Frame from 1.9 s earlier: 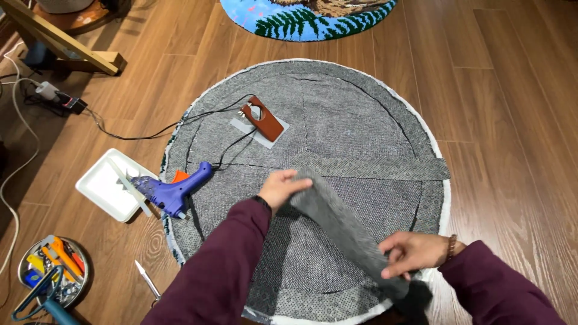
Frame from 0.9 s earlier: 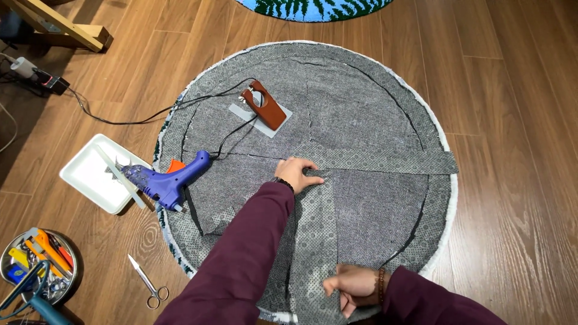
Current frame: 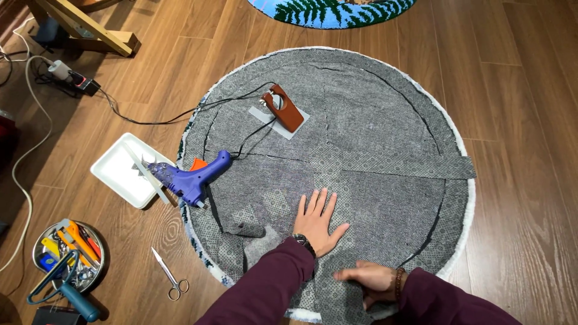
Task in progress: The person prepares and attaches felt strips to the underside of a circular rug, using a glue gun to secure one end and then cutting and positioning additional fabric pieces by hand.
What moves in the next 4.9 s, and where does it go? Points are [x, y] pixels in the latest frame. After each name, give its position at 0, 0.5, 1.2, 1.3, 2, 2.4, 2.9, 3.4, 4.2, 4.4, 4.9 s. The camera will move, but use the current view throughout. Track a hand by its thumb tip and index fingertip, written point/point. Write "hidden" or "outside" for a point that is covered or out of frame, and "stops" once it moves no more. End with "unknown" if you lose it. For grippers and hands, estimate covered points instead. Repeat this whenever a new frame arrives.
long grey felt strip: [336, 253] [333, 245] [335, 251] [334, 246] [302, 211] [311, 221] [313, 227] [293, 306] [293, 315] [283, 314] outside
left hand: [348, 223]/[334, 193] [323, 214]/[315, 213] [320, 318]/[302, 261] [305, 323]/[289, 260] [200, 228]/[184, 187] [202, 248]/[204, 218] [189, 246]/[197, 226] [249, 254]/[246, 234] [281, 280]/[273, 236] [278, 288]/[270, 238] [272, 300]/[266, 247]
right hand: [332, 276]/[349, 271] [334, 253]/[330, 244] [370, 190]/[376, 180] [376, 187]/[399, 183] [403, 196]/[398, 181] [418, 218]/[413, 183] [422, 218]/[415, 214] [344, 247]/[338, 226] [305, 228]/[303, 215] [305, 229]/[305, 217] [314, 233]/[309, 219]

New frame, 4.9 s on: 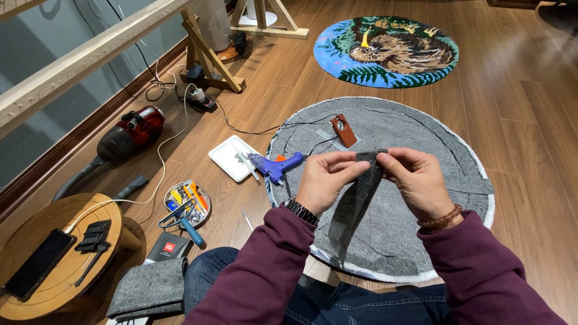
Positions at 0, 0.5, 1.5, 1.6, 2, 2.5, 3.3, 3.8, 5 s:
long grey felt strip: [354, 202] [359, 198] [354, 201] [355, 202] [345, 202] [344, 217] [347, 208] [323, 200] [373, 210]
left hand: [367, 165]/[360, 154] [360, 161]/[353, 153] [355, 162]/[352, 150] [357, 157]/[355, 151] [339, 148]/[339, 146] [316, 147]/[314, 147] [289, 142]/[288, 143] [251, 151]/[250, 153] [307, 185]/[307, 187]
right hand: [382, 155]/[379, 151] [374, 162]/[375, 152] [361, 168]/[359, 160] [357, 169]/[355, 163] [346, 183]/[343, 180] [340, 190]/[342, 198] [339, 204]/[339, 205] [354, 210]/[356, 217] [443, 220]/[446, 226]

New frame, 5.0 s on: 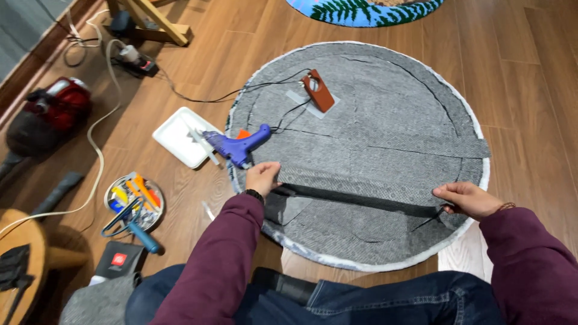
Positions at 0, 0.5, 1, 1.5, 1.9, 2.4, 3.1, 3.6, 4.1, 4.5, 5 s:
long grey felt strip: [357, 187] [368, 179] stops
left hand: [279, 164]/[279, 166] [299, 162]/[296, 168] [391, 192]/[393, 168] [391, 191]/[393, 172] [393, 193]/[397, 175] [392, 194]/[397, 177] [393, 194]/[398, 177] [374, 191]/[368, 170] [359, 179]/[359, 165] [341, 174]/[339, 159] [343, 173]/[330, 157]
right hand: [434, 192]/[437, 198] [437, 181]/[437, 180] [438, 180]/[438, 180] [431, 191]/[428, 183] [435, 195]/[429, 187] [427, 191]/[429, 183] [404, 203]/[417, 173] stops

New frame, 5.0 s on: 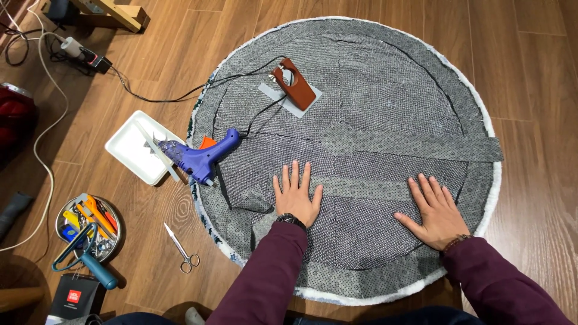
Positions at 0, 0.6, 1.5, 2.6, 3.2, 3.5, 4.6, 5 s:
left hand: [321, 185]/[307, 164] [315, 187]/[305, 168] [326, 187]/[282, 170] [327, 183]/[280, 169] [335, 187]/[293, 163] [336, 188]/[292, 163] [316, 184]/[272, 167] [310, 183]/[272, 167]

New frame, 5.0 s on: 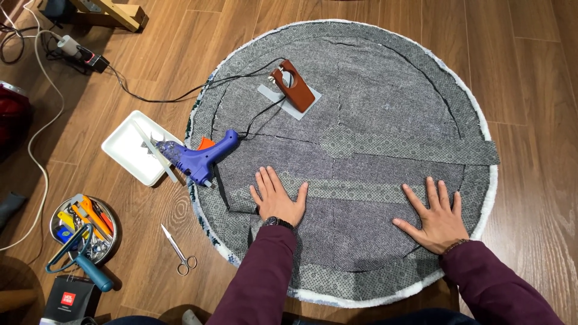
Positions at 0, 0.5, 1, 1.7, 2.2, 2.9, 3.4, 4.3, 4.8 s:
left hand: [308, 184]/[269, 168] [315, 184]/[269, 168] [392, 224]/[383, 188] [366, 210]/[354, 179] [328, 195]/[325, 174] [313, 193]/[305, 171] [307, 191]/[293, 171] [303, 194]/[259, 171] [296, 182]/[293, 172]
right hand: [393, 222]/[402, 185] [393, 222]/[403, 185] [392, 222]/[403, 184] [392, 223]/[403, 185] [392, 224]/[403, 185] [393, 224]/[403, 186] [393, 223]/[404, 185] [398, 224]/[409, 181] [407, 216]/[422, 177]

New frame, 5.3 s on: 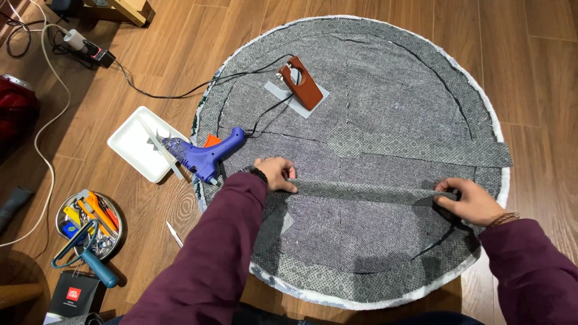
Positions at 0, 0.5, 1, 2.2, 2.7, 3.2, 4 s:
long grey felt strip: [363, 191] [352, 202] [324, 203] stops
small silver scissors: [175, 236] [175, 236] [175, 236] [175, 236] [190, 233] [206, 230] [354, 247]
left hand: [298, 191]/[291, 182] [291, 137]/[291, 131] [286, 127]/[277, 123] [174, 202]/[173, 204] [184, 218]/[170, 214] [209, 196]/[207, 195] [345, 224]/[335, 219]
right hand: [438, 199]/[437, 199] [409, 256]/[402, 252] [360, 263]/[359, 268] [321, 207]/[328, 219] [296, 202]/[302, 204] [340, 210]/[344, 209] [368, 240]/[382, 250]

